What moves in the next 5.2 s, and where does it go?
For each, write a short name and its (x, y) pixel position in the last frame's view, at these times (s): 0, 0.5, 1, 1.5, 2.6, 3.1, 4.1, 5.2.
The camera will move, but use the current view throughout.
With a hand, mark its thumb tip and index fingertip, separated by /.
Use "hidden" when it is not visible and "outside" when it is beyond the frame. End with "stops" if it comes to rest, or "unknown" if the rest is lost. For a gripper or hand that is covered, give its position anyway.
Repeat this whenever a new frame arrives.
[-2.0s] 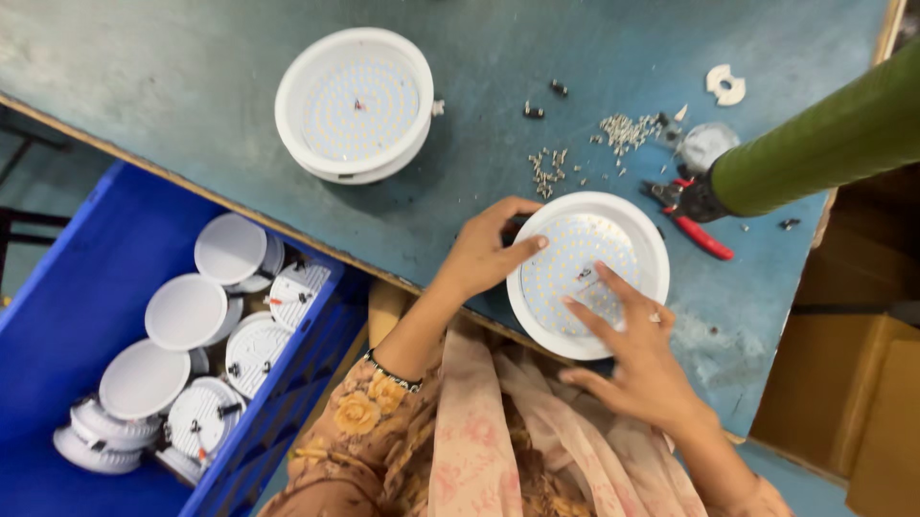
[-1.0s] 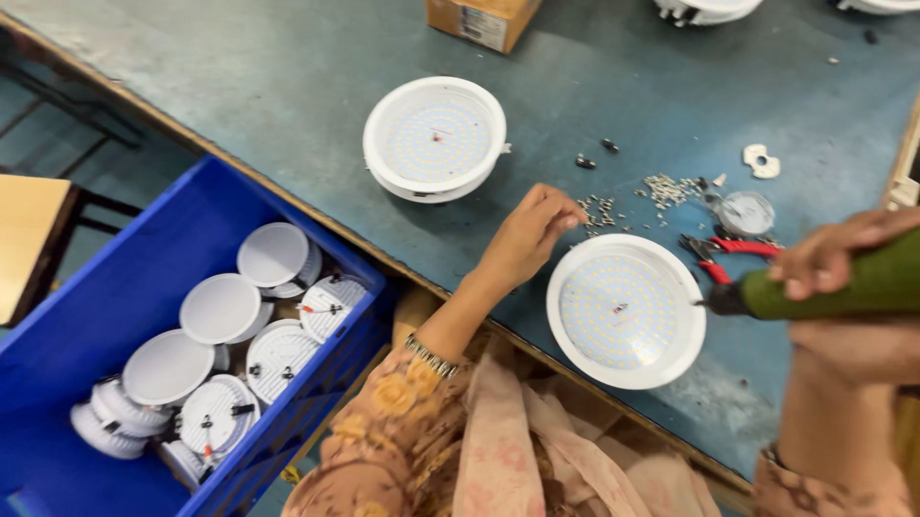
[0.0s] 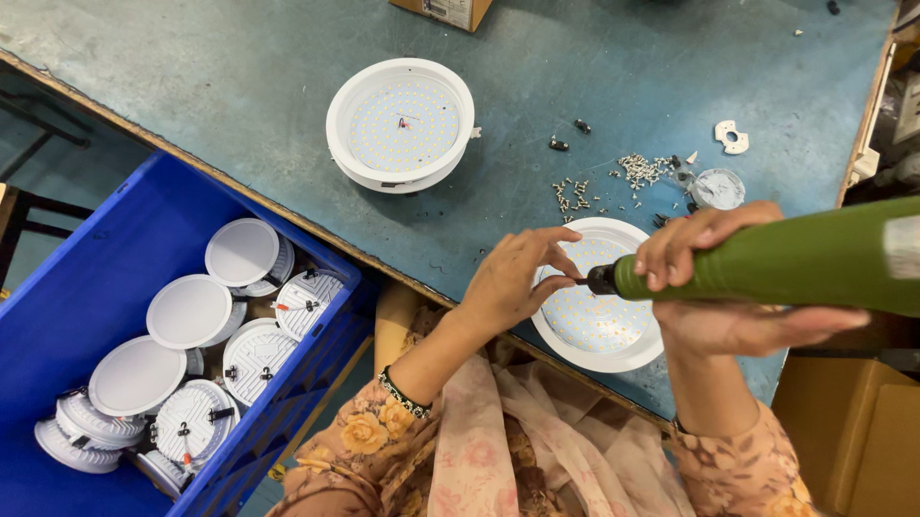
green electric screwdriver: (791, 261) (735, 229) (693, 176) (682, 179) (915, 351) (910, 346) (899, 362) (866, 305)
left hand: (570, 283)/(573, 234) (547, 271)/(564, 227) (543, 356)/(557, 299) (542, 329)/(554, 309) (578, 195)/(575, 187) (654, 306)/(662, 290) (652, 314)/(656, 287) (642, 296)/(670, 265)
right hand: (872, 326)/(713, 251) (758, 280)/(653, 229) (719, 226)/(618, 206) (703, 228)/(608, 210) outside/(906, 337) outside/(894, 330) outside/(905, 339) outside/(819, 290)

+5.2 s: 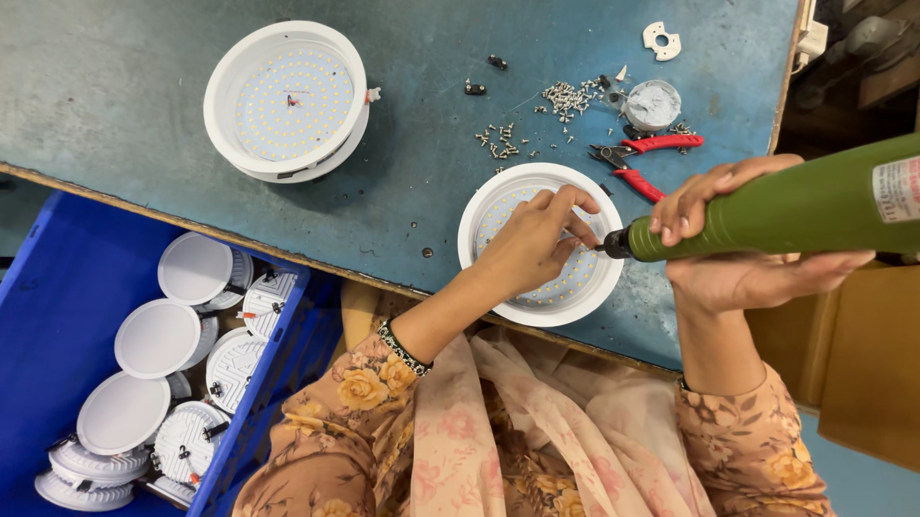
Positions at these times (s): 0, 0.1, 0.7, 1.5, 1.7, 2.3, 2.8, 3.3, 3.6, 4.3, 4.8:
green electric screwdriver: (791, 210) (788, 209) (767, 227) (760, 242) (748, 243) (737, 256) (734, 262) (736, 259) (738, 259) (792, 275) (795, 251)
left hand: (573, 245)/(591, 208) (572, 246)/(589, 209) (542, 355)/(562, 256) (538, 346)/(567, 260) (529, 348)/(559, 273) (539, 342)/(564, 270) (552, 342)/(570, 281) (552, 340)/(570, 287) (551, 344)/(570, 285) (493, 144)/(490, 133) (495, 144)/(497, 136)
right hand: (884, 271)/(731, 207) (872, 274)/(727, 209) (837, 287)/(705, 217) (852, 304)/(703, 227) (834, 310)/(697, 224) (833, 333)/(710, 239) (834, 336)/(711, 238) (834, 333)/(709, 234) (847, 331)/(711, 241) (895, 360)/(768, 258) (900, 332)/(752, 244)

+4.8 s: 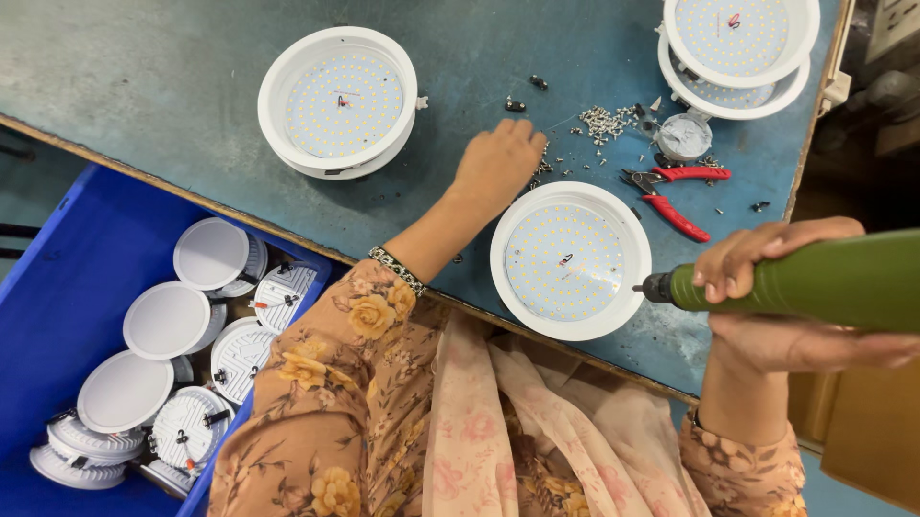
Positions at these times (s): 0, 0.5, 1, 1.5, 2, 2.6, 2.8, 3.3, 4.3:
green electric screwdriver: (819, 279) (831, 289) (820, 288) (802, 282) (717, 107) (697, 104) (694, 110) (716, 122) (806, 243)
left hand: (523, 158)/(527, 151) (551, 213)/(558, 203) (579, 271)/(585, 263) (575, 264)/(579, 252) (562, 205)/(567, 167) (542, 204)/(536, 191) (544, 204)/(539, 193) (541, 197)/(535, 188) (520, 161)/(521, 153)
right hand: outside/(776, 270) outside/(772, 283) outside/(783, 280) outside/(759, 259) (756, 160)/(644, 130) (739, 158)/(624, 140) (738, 163)/(624, 140) (769, 172)/(649, 144) outside/(733, 244)

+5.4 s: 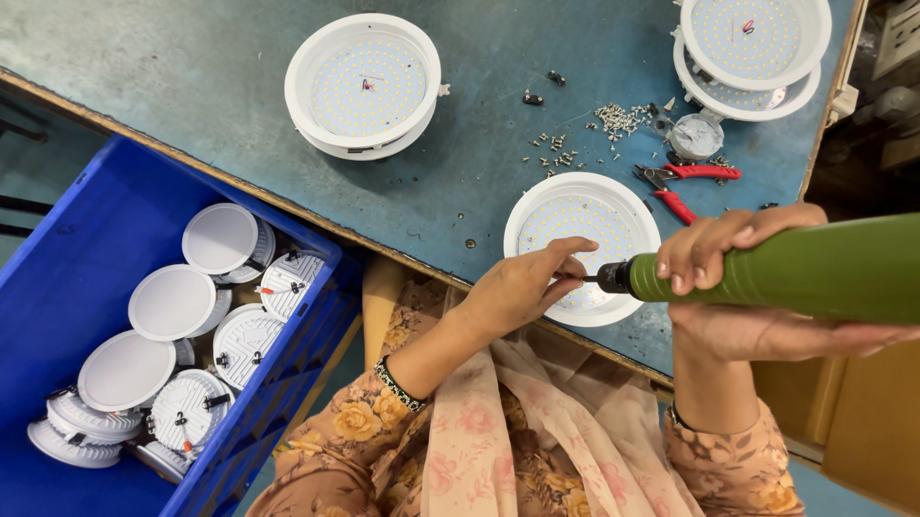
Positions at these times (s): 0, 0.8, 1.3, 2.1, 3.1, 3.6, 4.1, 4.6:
green electric screwdriver: (798, 270) (766, 283) (754, 321) (745, 332) (756, 161) (754, 159) (751, 135) (804, 212)
left hand: (576, 284)/(588, 245) (564, 294)/(586, 258) (541, 296)/(552, 291) (545, 307)/(549, 295) (546, 217)/(549, 198) stops
right hand: outside/(738, 266) (823, 348)/(687, 271) (830, 397)/(697, 295) (818, 394)/(692, 301) (853, 205)/(715, 165) (857, 200)/(723, 160) (843, 168)/(695, 149) (915, 258)/(751, 206)

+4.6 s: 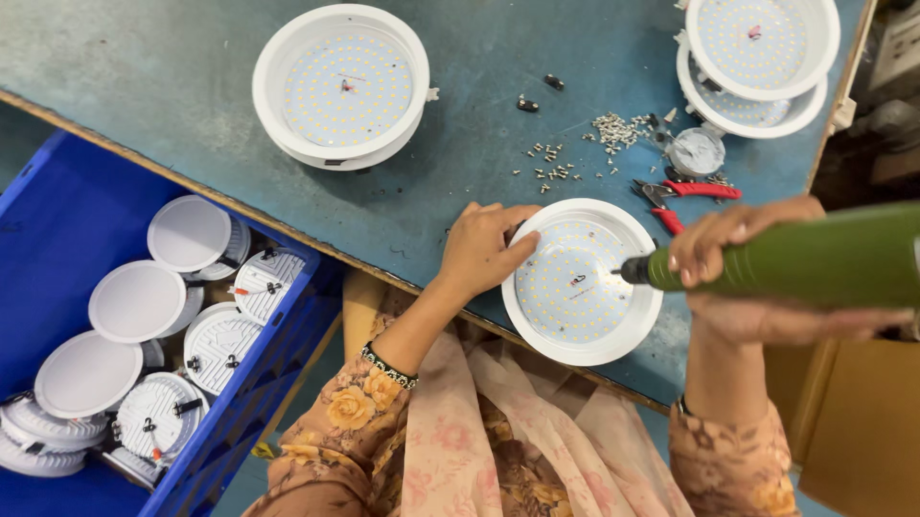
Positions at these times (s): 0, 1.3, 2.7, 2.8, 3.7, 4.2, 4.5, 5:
green electric screwdriver: (812, 258) (797, 348) (706, 259) (708, 257) (697, 232) (880, 367) outside outside
round white LED light housing: (582, 281) (580, 255) (563, 277) (564, 276) (556, 283) (609, 163) outside outside
round white LED light housing: (762, 33) (762, 33) (762, 33) (762, 33) (762, 33) (762, 33) (762, 33) (821, 10)
left hand: (537, 237)/(545, 215) (540, 236)/(547, 210) (546, 217)/(554, 205) (546, 217)/(554, 204) (553, 223)/(551, 206) (510, 133)/(509, 129) outside (715, 59)/(734, 52)
right hand: outside/(755, 245) (903, 455)/(783, 324) (821, 333)/(666, 246) (818, 335)/(669, 245) (764, 285)/(643, 224) (840, 376)/(901, 345) outside/(860, 368) outside/(886, 362)

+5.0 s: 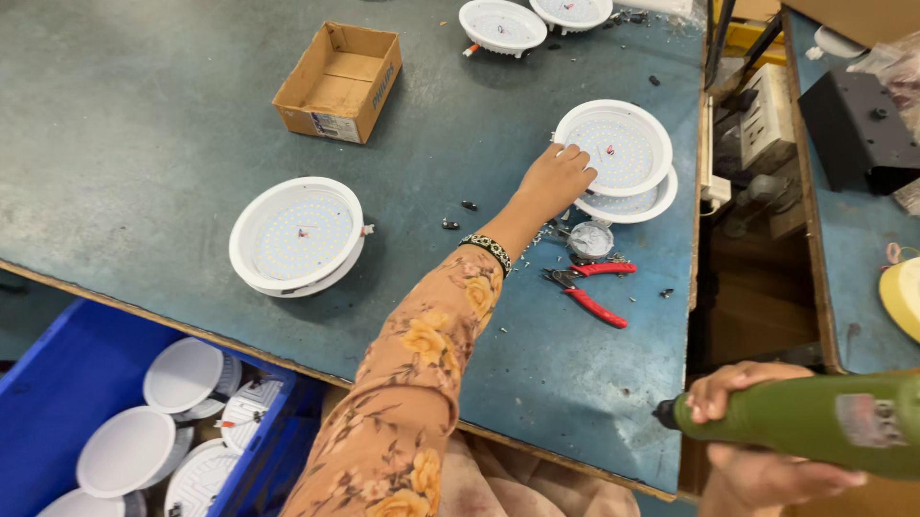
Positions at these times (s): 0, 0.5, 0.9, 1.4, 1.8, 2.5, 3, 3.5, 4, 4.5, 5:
green electric screwdriver: (812, 416) (799, 413) (752, 380) (726, 318) (736, 225) stops
round white LED light housing: (612, 146) (548, 141) (508, 374) (498, 366) (511, 355) (517, 356) (516, 361) (515, 357) (513, 357) stops
left hand: (578, 180)/(589, 174) (508, 203)/(513, 191) (457, 423)/(472, 414) (463, 353)/(459, 315) (532, 384)/(526, 324) (532, 411)/(541, 340) (493, 419)/(538, 360) (476, 415)/(535, 364) (468, 413)/(532, 367) (464, 410)/(532, 370) (462, 410)/(528, 373)
right hand: (875, 488)/(751, 396) (850, 471)/(738, 391) (827, 449)/(719, 376) (684, 379)/(661, 319) (581, 329)/(566, 326) (572, 335)/(555, 328) (586, 354)/(578, 330) (566, 344)/(548, 336) (563, 346)/(543, 337) (564, 348)/(543, 337) (564, 348)/(545, 345)

